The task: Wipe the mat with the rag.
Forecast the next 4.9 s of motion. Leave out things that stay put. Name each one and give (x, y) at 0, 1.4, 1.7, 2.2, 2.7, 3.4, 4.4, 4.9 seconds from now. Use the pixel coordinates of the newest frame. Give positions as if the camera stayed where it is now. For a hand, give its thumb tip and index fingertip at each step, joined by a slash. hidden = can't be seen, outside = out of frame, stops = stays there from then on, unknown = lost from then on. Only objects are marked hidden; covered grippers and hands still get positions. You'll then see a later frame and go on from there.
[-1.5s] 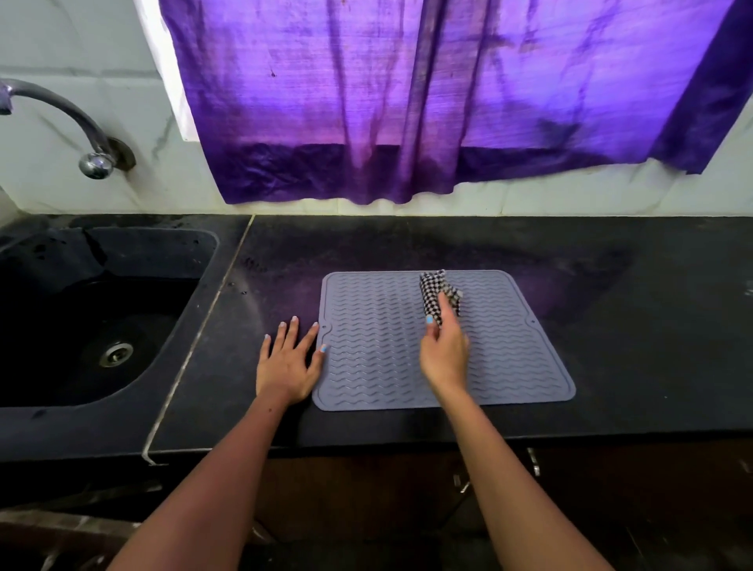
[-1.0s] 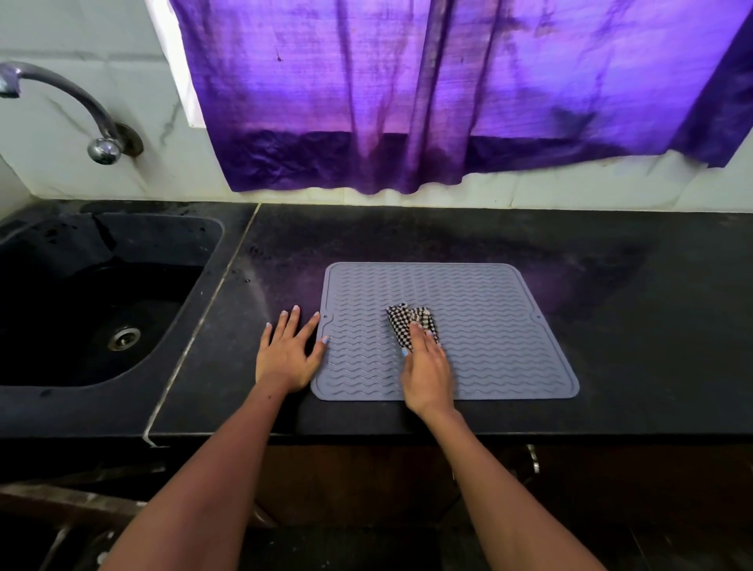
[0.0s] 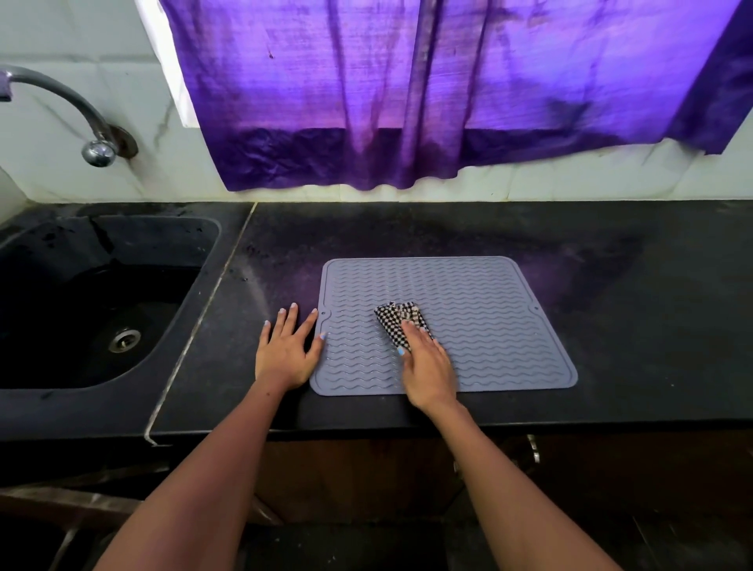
black and white checkered rag: (404, 325) (487, 321) (486, 319) (542, 287) (516, 314) (532, 326) (548, 320) (523, 317)
right hand: (402, 348)/(405, 317) (469, 340)/(482, 310) (471, 345)/(479, 312) (530, 312)/(547, 282) (520, 328)/(533, 310) (515, 347)/(527, 319) (556, 324)/(558, 315) (504, 334)/(524, 311)

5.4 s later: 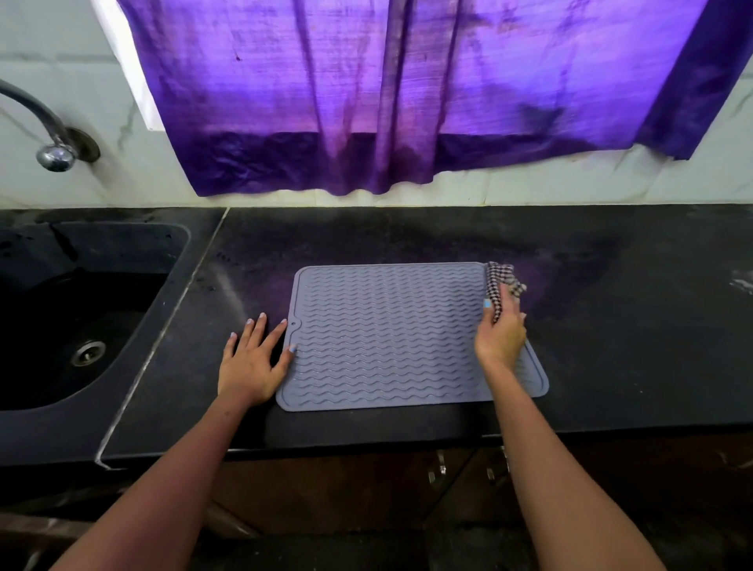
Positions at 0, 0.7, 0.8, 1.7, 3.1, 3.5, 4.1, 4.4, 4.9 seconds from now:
black and white checkered rag: (502, 288) (474, 280) (439, 276) (356, 293) (329, 285) (312, 289) (380, 244) (365, 276) (436, 223)
right hand: (489, 303)/(505, 284) (469, 288)/(480, 281) (431, 289)/(448, 269) (347, 307)/(356, 276) (336, 286)/(338, 273) (299, 310)/(312, 281) (363, 258)/(374, 239) (343, 297)/(358, 270) (423, 236)/(438, 217)

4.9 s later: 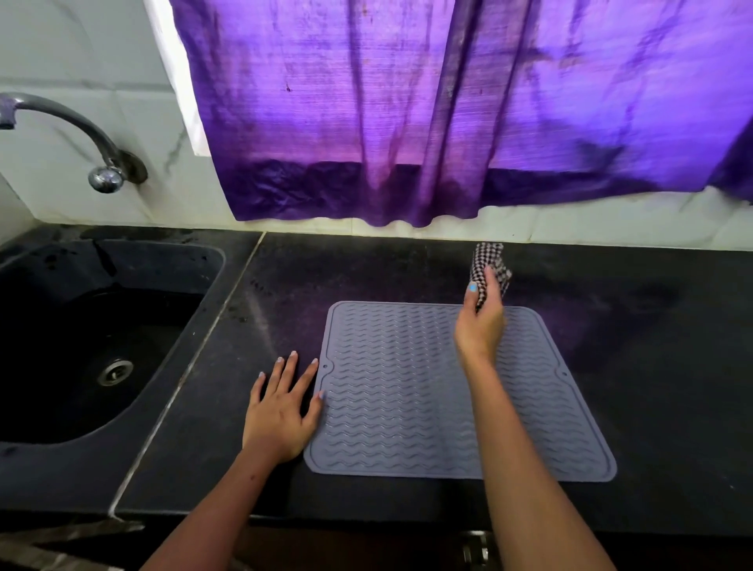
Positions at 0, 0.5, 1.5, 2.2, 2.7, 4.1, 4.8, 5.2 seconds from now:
black and white checkered rag: (488, 271) (433, 329) (458, 354) (509, 328) (494, 367) (561, 347) (621, 365) (557, 400)
right hand: (473, 284)/(490, 264) (416, 357)/(423, 322) (431, 371)/(453, 340) (511, 347)/(522, 317) (478, 386)/(482, 352) (559, 369)/(570, 340) (618, 382)/(637, 360) (557, 426)/(567, 397)

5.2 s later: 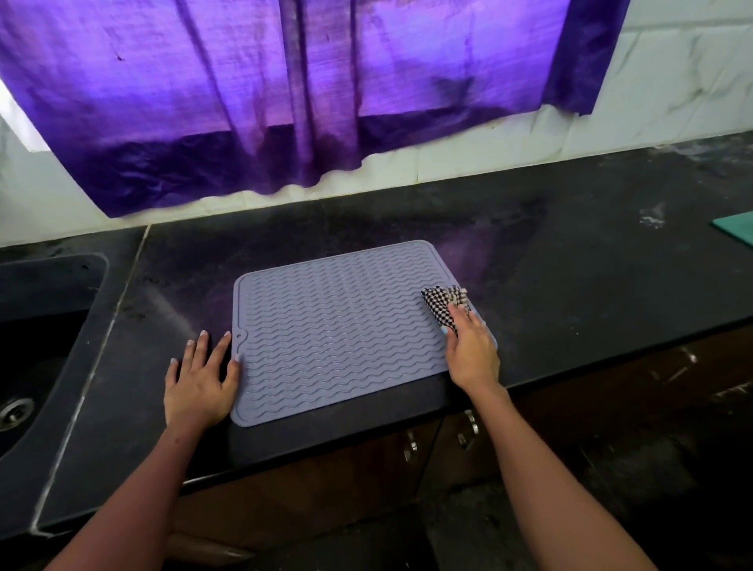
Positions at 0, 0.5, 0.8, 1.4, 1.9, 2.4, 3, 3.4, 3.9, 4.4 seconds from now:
black and white checkered rag: (446, 306) (458, 288) (434, 315) (406, 292) (386, 317) (345, 331) (351, 303) (323, 335) (289, 343) (290, 336)
right hand: (448, 326)/(453, 302) (456, 308)/(462, 280) (425, 336)/(435, 308) (405, 311)/(416, 281) (381, 338)/(385, 310) (329, 358)/(348, 320) (349, 318)/(357, 295) (307, 365)/(314, 326) (266, 372)/(279, 329) (290, 349)/(296, 323)

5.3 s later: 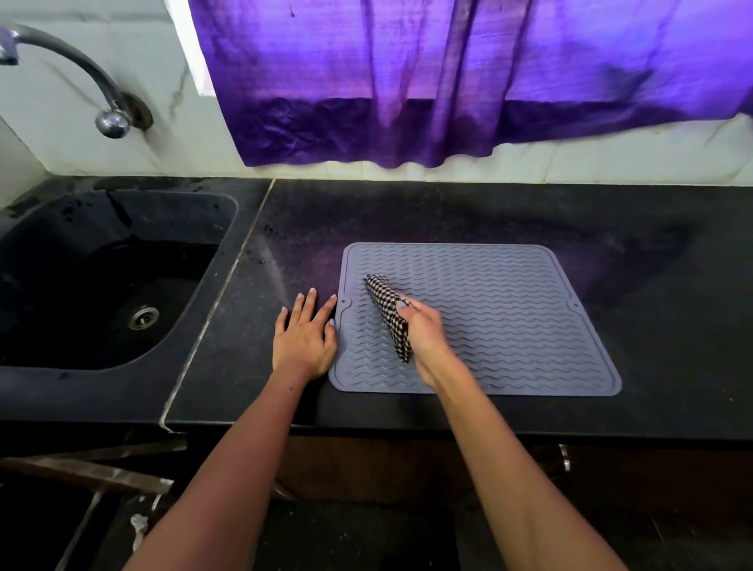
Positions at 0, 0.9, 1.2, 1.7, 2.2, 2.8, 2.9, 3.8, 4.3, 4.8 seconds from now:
black and white checkered rag: (389, 314) (398, 307) (372, 308) (392, 290) (373, 288) (370, 273) (369, 272) (370, 278) (374, 271) (374, 267)
right hand: (395, 308)/(388, 294) (411, 303)/(416, 281) (352, 333)/(364, 297) (399, 286)/(406, 268) (355, 306)/(370, 274) (353, 285)/(360, 259) (351, 288)/(362, 268) (372, 264)/(376, 261) (349, 288)/(364, 252) (368, 289)/(370, 255)

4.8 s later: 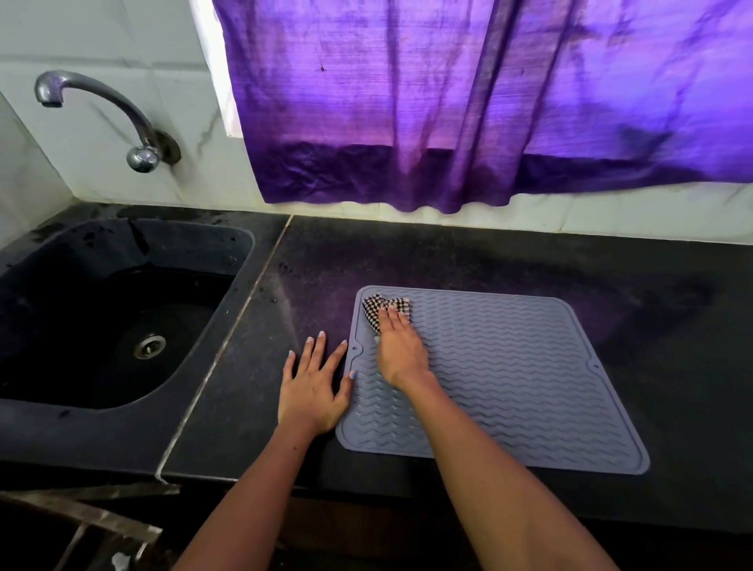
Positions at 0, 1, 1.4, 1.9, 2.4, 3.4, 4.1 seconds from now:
black and white checkered rag: (387, 314) (420, 298) (398, 305) (465, 278) (451, 301) (472, 323) (505, 342)
right hand: (380, 337)/(384, 302) (426, 296)/(435, 280) (390, 327)/(396, 293) (464, 283)/(473, 267) (447, 322)/(449, 293) (476, 336)/(479, 314) (483, 359)/(506, 330)

